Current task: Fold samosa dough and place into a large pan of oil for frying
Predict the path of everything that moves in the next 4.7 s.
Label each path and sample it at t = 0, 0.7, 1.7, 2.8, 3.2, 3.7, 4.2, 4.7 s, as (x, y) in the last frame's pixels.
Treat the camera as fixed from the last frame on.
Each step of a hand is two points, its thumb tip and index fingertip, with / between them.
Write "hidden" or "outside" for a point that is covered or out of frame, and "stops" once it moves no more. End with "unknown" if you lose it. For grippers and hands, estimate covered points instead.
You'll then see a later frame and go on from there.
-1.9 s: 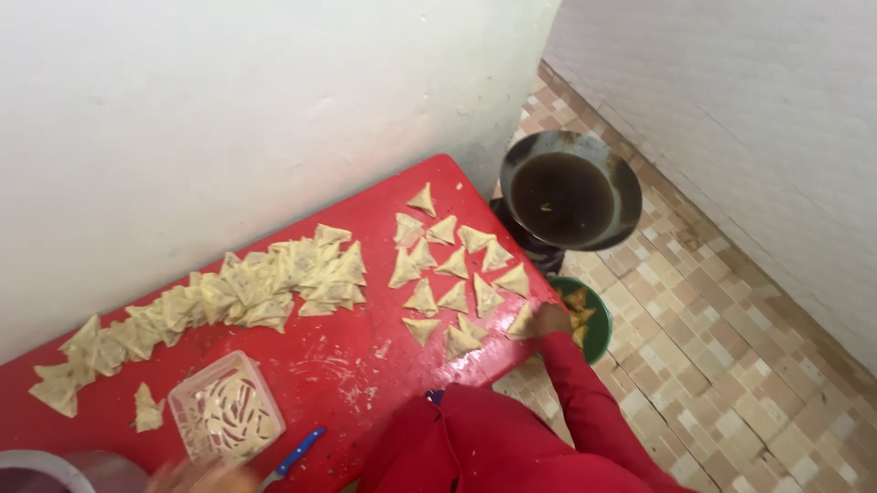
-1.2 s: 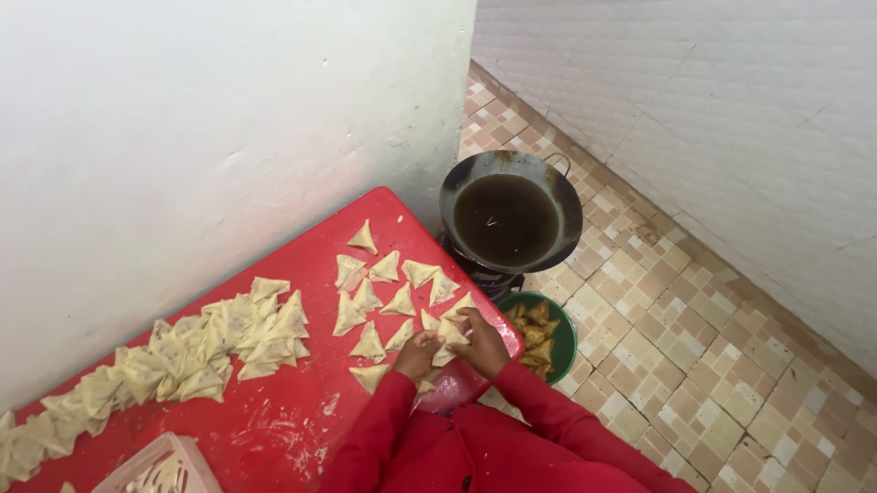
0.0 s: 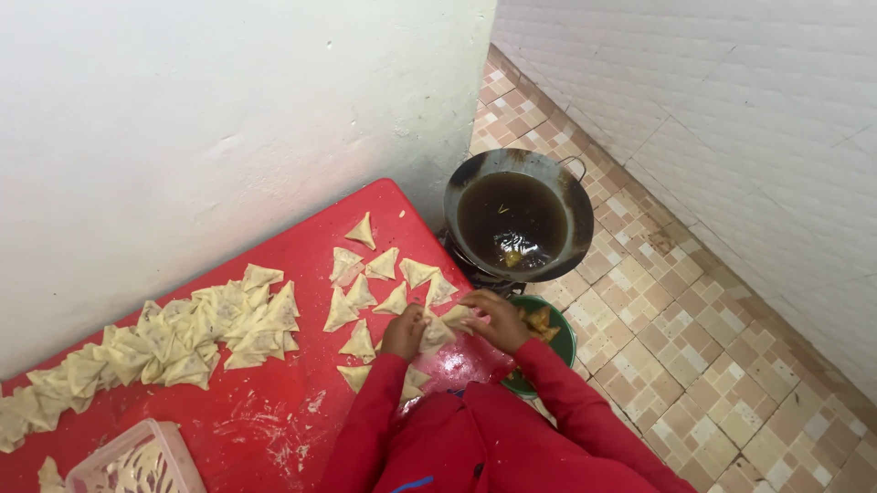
triangular samosa: (434, 333) (525, 258) (545, 251) stops
triangular samosa: (459, 316) (459, 316) (480, 305) (509, 194) stops
triangular samosa: (419, 371) (419, 371) (419, 371) (411, 354) (523, 265) (481, 202) stops
triangular samosa: (355, 377) (355, 377) (355, 377) (355, 377) (359, 375) (385, 354) (459, 314) (472, 300)
triangular samosa: (411, 386) (411, 386) (411, 386) (411, 386) (411, 386) (411, 386) (415, 386) (408, 366)
left hand: (433, 319)/(429, 313) (384, 347)/(380, 347) (376, 388)/(369, 383) (402, 354)/(397, 348) (356, 371)/(339, 358) (373, 351)/(362, 350) (415, 355)/(406, 354) (418, 371)/(407, 371)
right hand: (466, 320)/(460, 301) (529, 256)/(530, 253) (494, 290)/(492, 302) (426, 352)/(419, 346) (537, 261)/(534, 261) (458, 327)/(453, 314) (476, 308)/(478, 303) (521, 269)/(523, 269)

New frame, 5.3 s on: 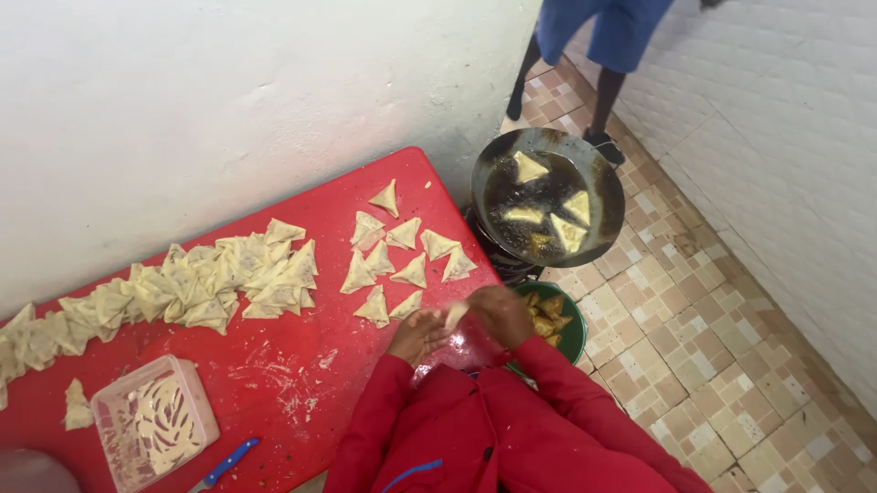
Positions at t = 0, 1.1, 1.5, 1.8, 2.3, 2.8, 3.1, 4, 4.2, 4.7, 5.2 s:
triangular samosa: (455, 314) (572, 225) (572, 225) (572, 225) (572, 225) (572, 225) (572, 225) (572, 225) (572, 225) hidden hidden
triangular samosa: (373, 307) (402, 306) (456, 303) (530, 248) (535, 242) hidden hidden hidden hidden hidden hidden
triangular samosa: (407, 305) (407, 305) (407, 305) (404, 303) (452, 299) (540, 244) (524, 228) (524, 228) (524, 228) hidden hidden
triangular samosa: (356, 274) (356, 274) (356, 274) (356, 274) (356, 274) (356, 274) (359, 266) (499, 262) (550, 243) hidden hidden
triangular samosa: (411, 273) (411, 273) (411, 273) (411, 273) (411, 273) (411, 273) (411, 273) (411, 273) (410, 268) (442, 278) (548, 243)
left hand: (437, 314)/(434, 311) (395, 305)/(386, 295) (413, 316)/(410, 314) (399, 311)/(385, 305) (444, 301)/(435, 301) (381, 282)/(375, 284) (360, 273)/(341, 268) (412, 288)/(407, 289) (403, 273)/(390, 265) (432, 288)/(425, 284) (376, 262)/(361, 255)
right hand: (473, 306)/(471, 301) (446, 316)/(440, 298) (468, 298)/(470, 293) (528, 247)/(534, 241) (455, 332)/(452, 308) (550, 247)/(551, 247) (554, 253)/(555, 254) (508, 275)/(510, 271) (557, 252)/(558, 248) (464, 302)/(462, 288) (549, 251)/(551, 247)

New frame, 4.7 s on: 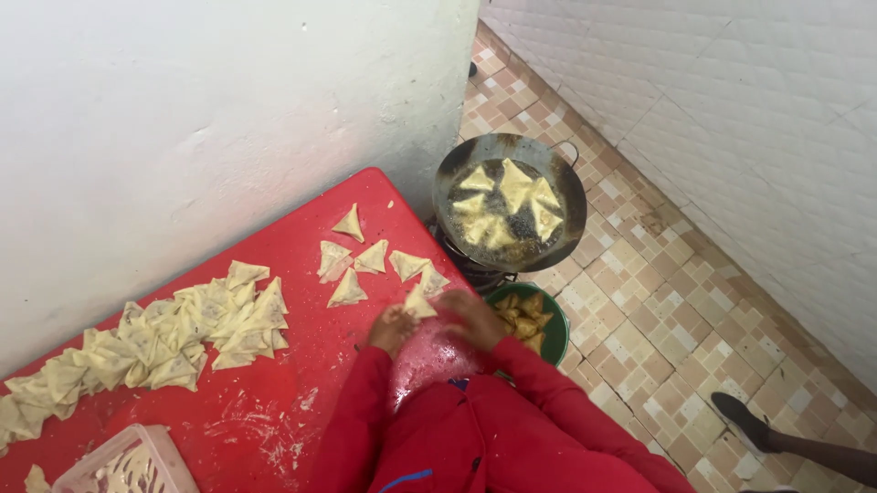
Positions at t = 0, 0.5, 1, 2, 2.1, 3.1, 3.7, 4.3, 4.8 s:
triangular samosa: (418, 303) (520, 251) (520, 250) hidden hidden hidden hidden hidden hidden
triangular samosa: (347, 289) (353, 289) (418, 302) hidden hidden hidden hidden hidden hidden
triangular samosa: (433, 281) (433, 281) (433, 281) (433, 281) (433, 281) (433, 281) (428, 277) (444, 313) (536, 243)
left hand: (411, 311)/(404, 307) (352, 290)/(336, 285) (413, 306)/(405, 304) (408, 261)/(411, 257) (404, 263)/(403, 263) (410, 305)/(416, 307) (430, 272)/(416, 269) (443, 303)/(442, 302) (370, 252)/(371, 255)
right hand: (444, 322)/(440, 309) (523, 257)/(524, 254) (462, 313)/(461, 298) (471, 329)/(470, 326) (471, 333)/(466, 331) (491, 237)/(492, 239) (460, 330)/(450, 324) (461, 316)/(457, 307) (543, 245)/(542, 242)

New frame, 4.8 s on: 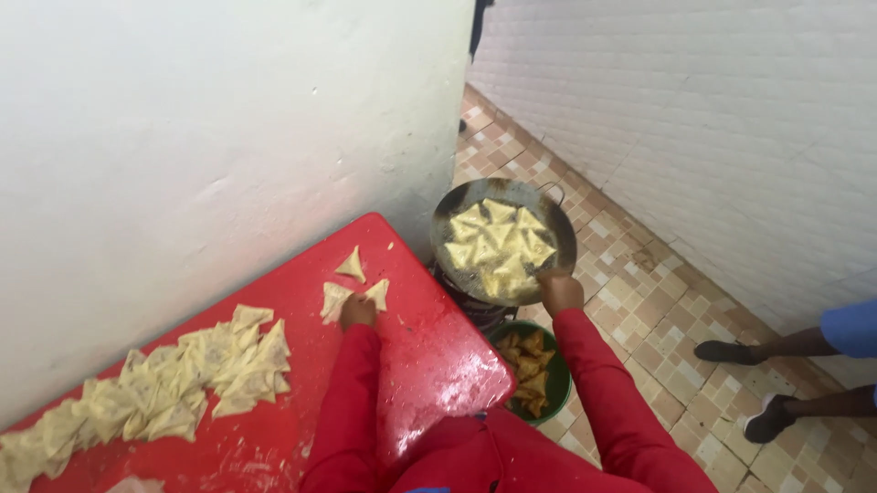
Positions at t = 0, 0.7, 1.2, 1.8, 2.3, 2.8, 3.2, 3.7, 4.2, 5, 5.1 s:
triangular samosa: (377, 294) (381, 301) (430, 383) hidden hidden hidden hidden hidden hidden hidden hidden
triangular samosa: (334, 301) (334, 301) (334, 301) (334, 301) (336, 294) (439, 332) (499, 281) hidden hidden hidden hidden
triangular samosa: (352, 264) (352, 264) (352, 264) (352, 264) (352, 264) (352, 264) (352, 264) (354, 260) (362, 263) (480, 313) hidden
left hand: (373, 297)/(373, 301) (371, 305)/(370, 303) (432, 372)/(433, 368) (369, 327)/(373, 330) (334, 295)/(322, 301) (439, 334)/(433, 334) (415, 349)/(415, 347) (346, 260)/(348, 266) (365, 261)/(380, 279) (450, 361)/(446, 353) (429, 370)/(427, 365)
right hand: (539, 284)/(538, 282) (475, 352)/(470, 346) (440, 379)/(442, 377) (505, 280)/(507, 278) (462, 370)/(460, 369) (450, 343)/(446, 336) (503, 287)/(502, 291) (481, 362)/(485, 369) (493, 359)/(491, 350) (490, 320)/(488, 326) (529, 278)/(528, 282)

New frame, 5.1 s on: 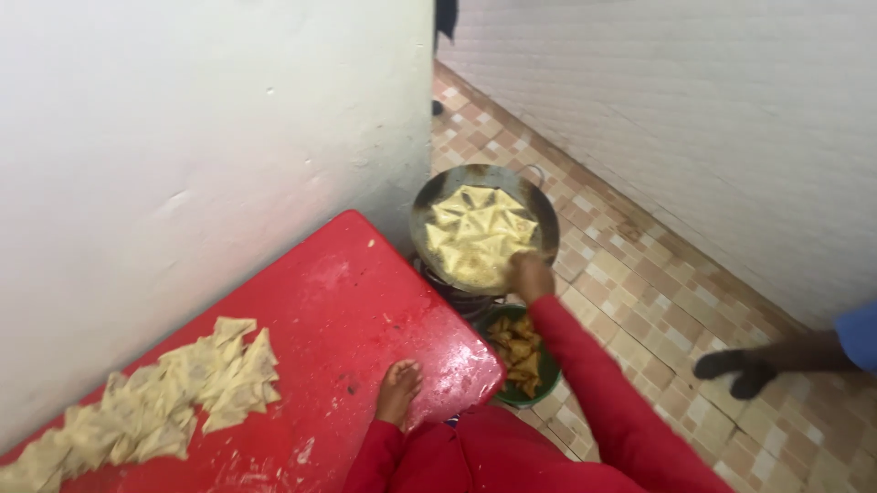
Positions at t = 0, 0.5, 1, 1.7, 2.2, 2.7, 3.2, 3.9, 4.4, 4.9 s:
wire skimmer with pink handle: hidden hidden outside outside (433, 315) (496, 273) (503, 257) (532, 256) (536, 233) (448, 206)
left hand: (417, 365)/(416, 360) (306, 461)/(307, 454) outside outside unknown
right hand: (511, 268)/(511, 272) (421, 278)/(417, 274) outside outside (469, 410)/(480, 394) (522, 323)/(522, 314) (524, 315)/(525, 300) (539, 300)/(537, 292) (544, 274)/(543, 267) (479, 268)/(471, 264)

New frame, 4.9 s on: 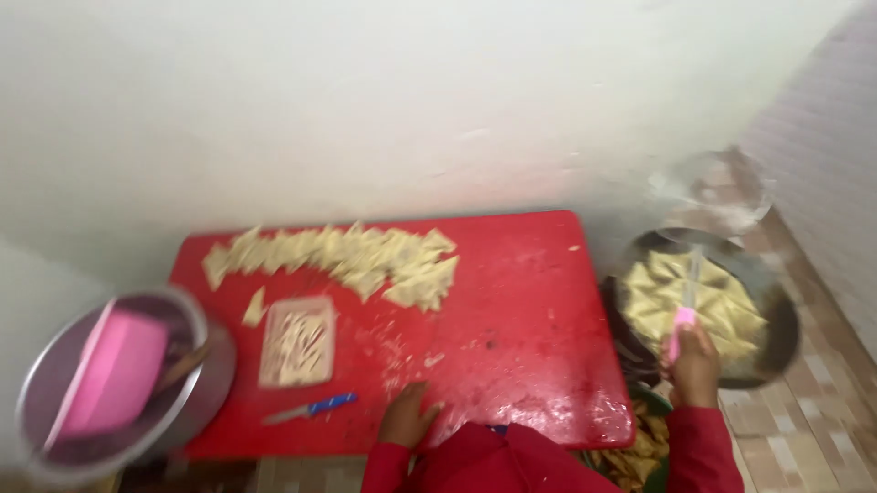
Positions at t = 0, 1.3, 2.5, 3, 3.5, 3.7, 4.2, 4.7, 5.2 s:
wire skimmer with pink handle: (697, 251) (250, 312) stops
triangular samosa: hidden (320, 228) (487, 281) stops
triangular samosa: hidden hidden (417, 277) (453, 331) (562, 366) (570, 366) stops
triangular samosa: hidden hidden hidden hidden hidden hidden hidden (414, 280) (459, 350)
left hand: (441, 404)/(428, 381) (408, 297)/(400, 278) (427, 279)/(417, 278) (454, 335)/(448, 324) (415, 280)/(417, 270) (428, 286)/(428, 273) (417, 294)/(417, 272) (426, 300)/(426, 290) (456, 359)/(456, 347)
right hand: (682, 327)/(673, 318) (456, 268)/(456, 261) (531, 396)/(540, 392) (458, 344)/(466, 327) (571, 346)/(588, 345) (538, 389)/(536, 383) (493, 364)/(497, 356) (499, 370)/(501, 364) (465, 354)/(471, 340)

